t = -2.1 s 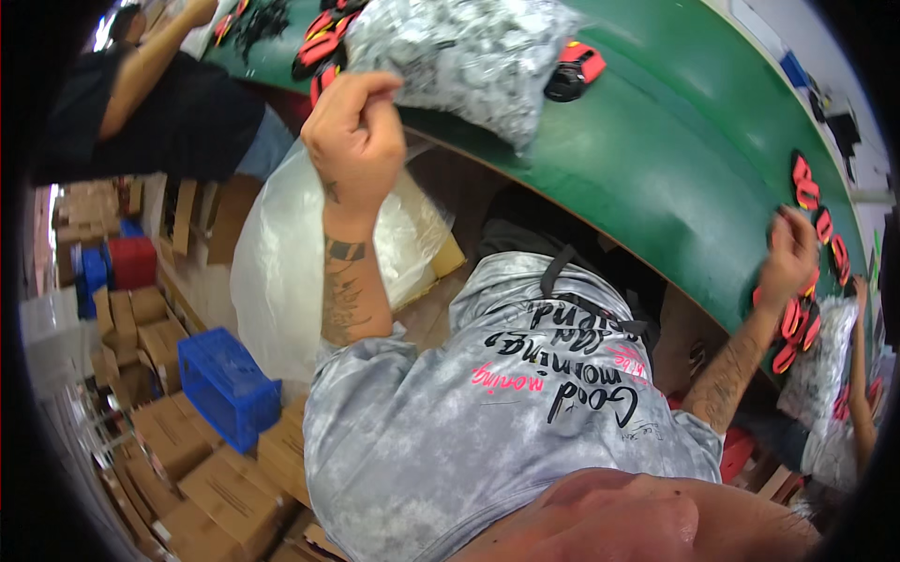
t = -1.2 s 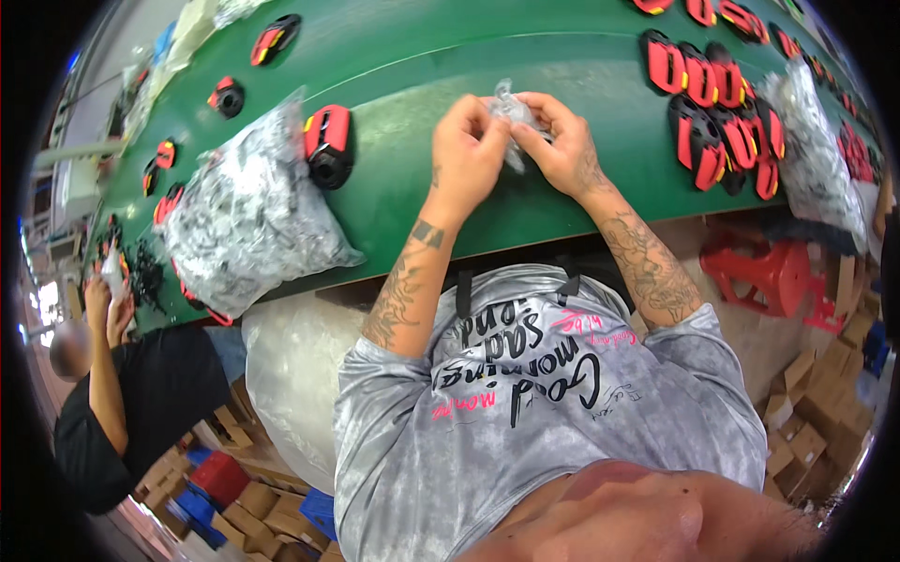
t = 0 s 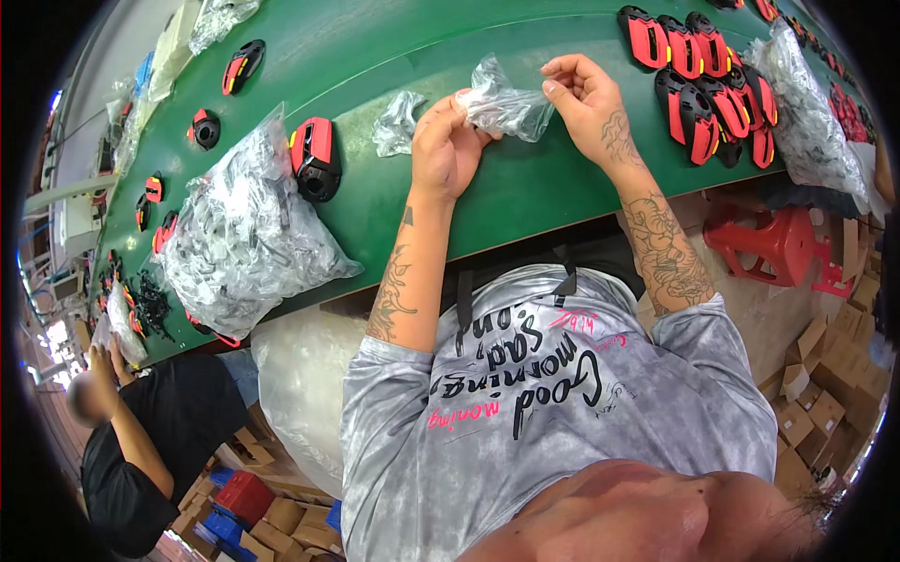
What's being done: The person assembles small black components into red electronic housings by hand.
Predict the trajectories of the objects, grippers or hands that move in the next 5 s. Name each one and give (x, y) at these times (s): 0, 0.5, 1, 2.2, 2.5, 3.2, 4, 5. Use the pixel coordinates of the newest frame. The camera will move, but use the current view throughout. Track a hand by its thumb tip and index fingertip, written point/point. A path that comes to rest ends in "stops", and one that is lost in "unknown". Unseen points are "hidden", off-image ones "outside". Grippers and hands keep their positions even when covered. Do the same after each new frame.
red and black housing: hidden hidden hidden outside outside outside (535, 98) (529, 106)
small clear plastic bag: (503, 104) (506, 104) (499, 111) (525, 80) (575, 35) outside (490, 144) (506, 145)
small black plastic component: hidden hidden hidden (535, 87) (580, 31) (579, 89) (617, 67) (550, 91)
left hand: (461, 101)/(477, 102) (454, 99)/(479, 87) (493, 118)/(491, 86) (483, 72)/(494, 66) (527, 36)/(538, 40) outside (515, 117)/(499, 83) (515, 114)/(514, 89)
right hand: (549, 81)/(542, 73) (550, 127)/(538, 113) (514, 134)/(515, 122) (574, 95)/(574, 87) (614, 71)/(614, 58) (590, 94)/(589, 87) (613, 72)/(614, 75) (523, 113)/(547, 69)

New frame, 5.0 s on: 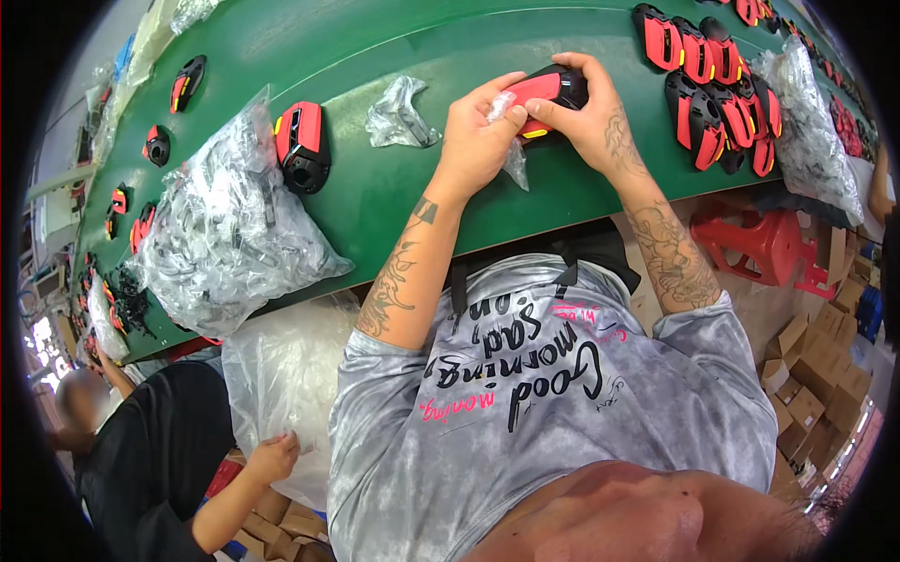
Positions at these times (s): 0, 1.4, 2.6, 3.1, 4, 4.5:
red and black housing: (543, 101) (545, 117) (277, 17) stops
small clear plastic bag: (509, 138) (493, 154) (523, 153) (520, 147) (537, 157) (499, 143)
small clear plastic bag: (401, 114) (401, 114) (538, 85) (558, 83) (576, 103) (548, 107)
small black plastic component: hidden hidden hidden hidden (580, 91) (592, 71)
left hand: (521, 106)/(520, 79) (473, 115)/(489, 82) (540, 87)/(545, 97) (523, 75)/(535, 104) (546, 95)/(540, 124) (520, 80)/(522, 87)
right hand: (530, 106)/(557, 61) (557, 129)/(567, 74) (572, 120)/(572, 109) (633, 93)/(625, 82) (598, 96)/(588, 94) (600, 85)/(603, 84)

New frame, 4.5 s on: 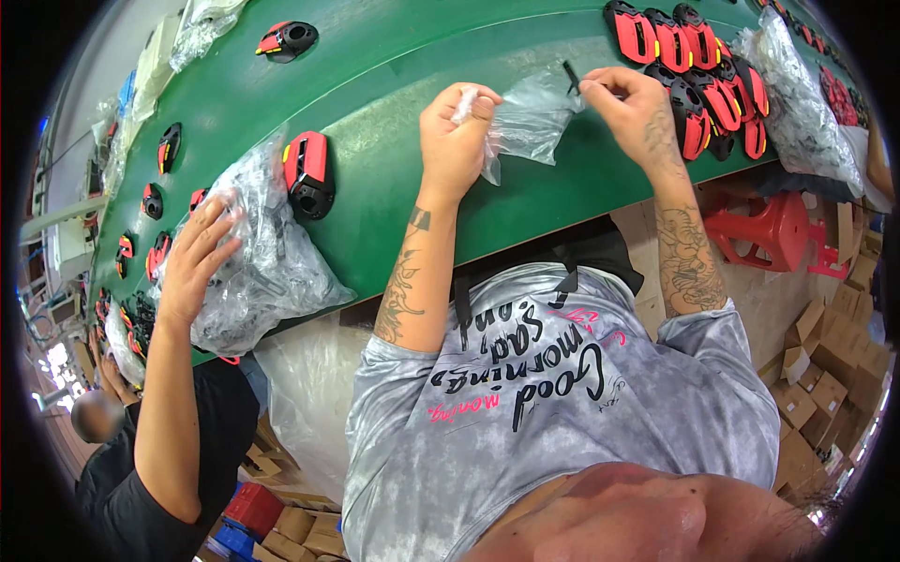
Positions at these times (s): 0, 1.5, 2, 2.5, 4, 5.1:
red and black housing: hidden (503, 107) (511, 112) (523, 116) (525, 107) (514, 114)
small clear plastic bag: (532, 118) (464, 121) (462, 126) (473, 124) stops
small black plastic component: (571, 77) (569, 65) (522, 111) (523, 109) hidden hidden
left hand: (501, 95)/(505, 101) (505, 123)/(478, 78) (497, 137)/(492, 92) (499, 134)/(502, 96) (498, 129)/(498, 99) (506, 142)/(494, 91)
right hand: (580, 90)/(584, 89) (571, 84)/(568, 56) (526, 112)/(534, 80) (526, 107)/(525, 79) (513, 121)/(547, 84) (518, 92)/(520, 72)

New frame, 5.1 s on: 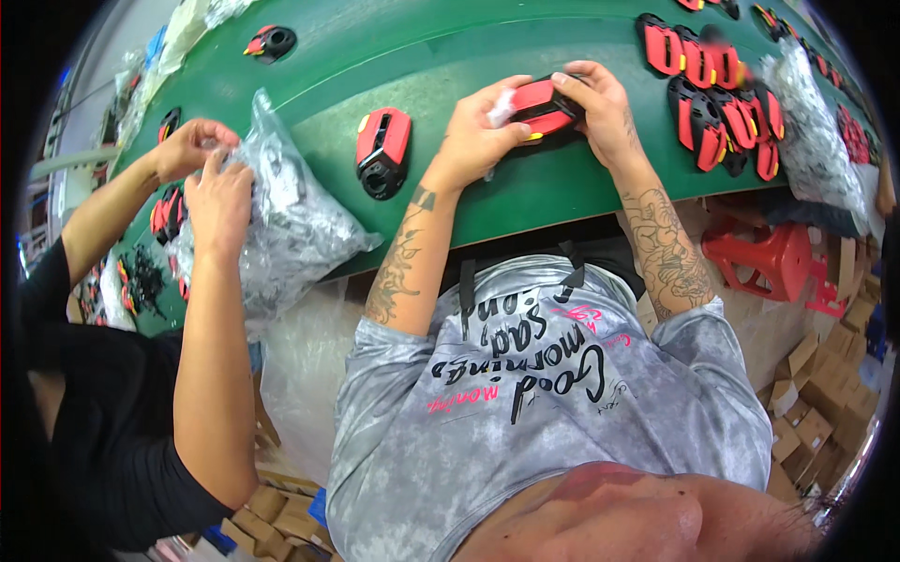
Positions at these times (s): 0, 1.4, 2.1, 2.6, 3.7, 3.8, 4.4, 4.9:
red and black housing: (541, 108) outside stops
small clear plastic bag: hidden hidden hidden (255, 91) (553, 77) (556, 74) (528, 91) (547, 94)
left hand: (534, 129)/(528, 80) (752, 330)/(749, 319) (247, 117)/(223, 124) (279, 120)/(261, 118) (526, 63)/(537, 54) (544, 70)/(546, 50) (539, 109)/(531, 107) (539, 99)/(540, 111)
right hand: (551, 83)/(555, 67) (551, 34)/(561, 30) (576, 72)/(577, 71) (578, 76)/(579, 72) (596, 72)/(591, 72) (597, 71)/(595, 71) (549, 86)/(546, 88) (611, 102)/(603, 87)

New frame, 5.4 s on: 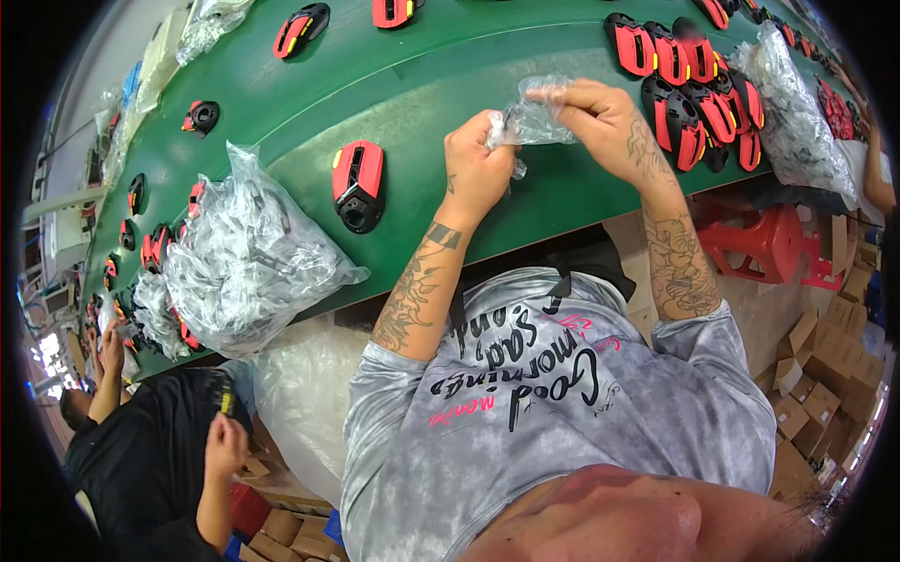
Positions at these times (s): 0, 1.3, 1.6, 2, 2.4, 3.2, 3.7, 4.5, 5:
red and black housing: (395, 11) (395, 11) outside outside (529, 101) (501, 105) (510, 120) (486, 116) (265, 96)
small clear plastic bag: (534, 115) (490, 173) (369, 81) (453, 88) (517, 162) (521, 164) (520, 166) (513, 161) (415, 264)
small black plastic component: hidden (582, 86) (556, 111) (570, 108) (592, 81) (515, 112) (518, 116) hidden hidden
left hand: (509, 128)/(514, 133) (487, 138)/(490, 121) (419, 7)/(357, 25) (458, 36)/(429, 16) (504, 116)/(500, 98) (500, 110)/(500, 92) (490, 111)/(498, 98) (480, 130)/(448, 77) (418, 250)/(421, 231)
right hand: (568, 110)/(533, 87) (593, 104)/(591, 86) (579, 110)/(579, 94) (582, 110)/(584, 94) (600, 92)/(601, 95) (527, 98)/(560, 66) (540, 125)/(542, 89) (537, 129)/(538, 79) (379, 16)/outside

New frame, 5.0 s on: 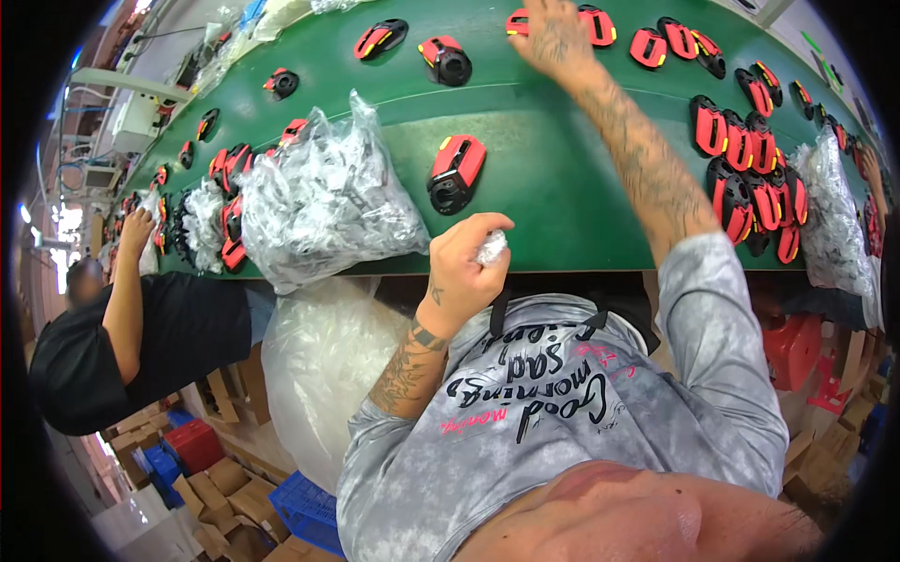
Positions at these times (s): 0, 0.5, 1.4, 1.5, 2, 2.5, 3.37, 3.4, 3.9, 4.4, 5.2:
red and black housing: (523, 24) (608, 115) (683, 130) stops
small clear plastic bag: (491, 249) (451, 190) hidden hidden hidden hidden hidden hidden hidden hidden hidden
small clear plastic bag: hidden hidden hidden hidden (586, 174) (609, 148) (615, 155) (615, 156) (604, 132) (608, 120) (475, 57)
left hand: (498, 238)/(506, 222) (474, 193)/(443, 144) (303, 151)/(288, 152) (281, 144)/(273, 142) (571, 118)/(570, 128) (596, 157)/(599, 152) (592, 134)/(591, 137) (593, 135)/(592, 138) (584, 125)/(579, 114) (597, 144)/(591, 158) (494, 8)/(465, 8)
right hand: (513, 38)/(528, 9) (602, 128)/(631, 99) (581, 161)/(579, 155) (582, 165)/(582, 159) (595, 153)/(591, 137) (632, 143)/(638, 130) (646, 172)/(638, 157) (650, 165)/(641, 150) (620, 153)/(615, 144) (627, 147)/(622, 141) (635, 156)/(627, 145)

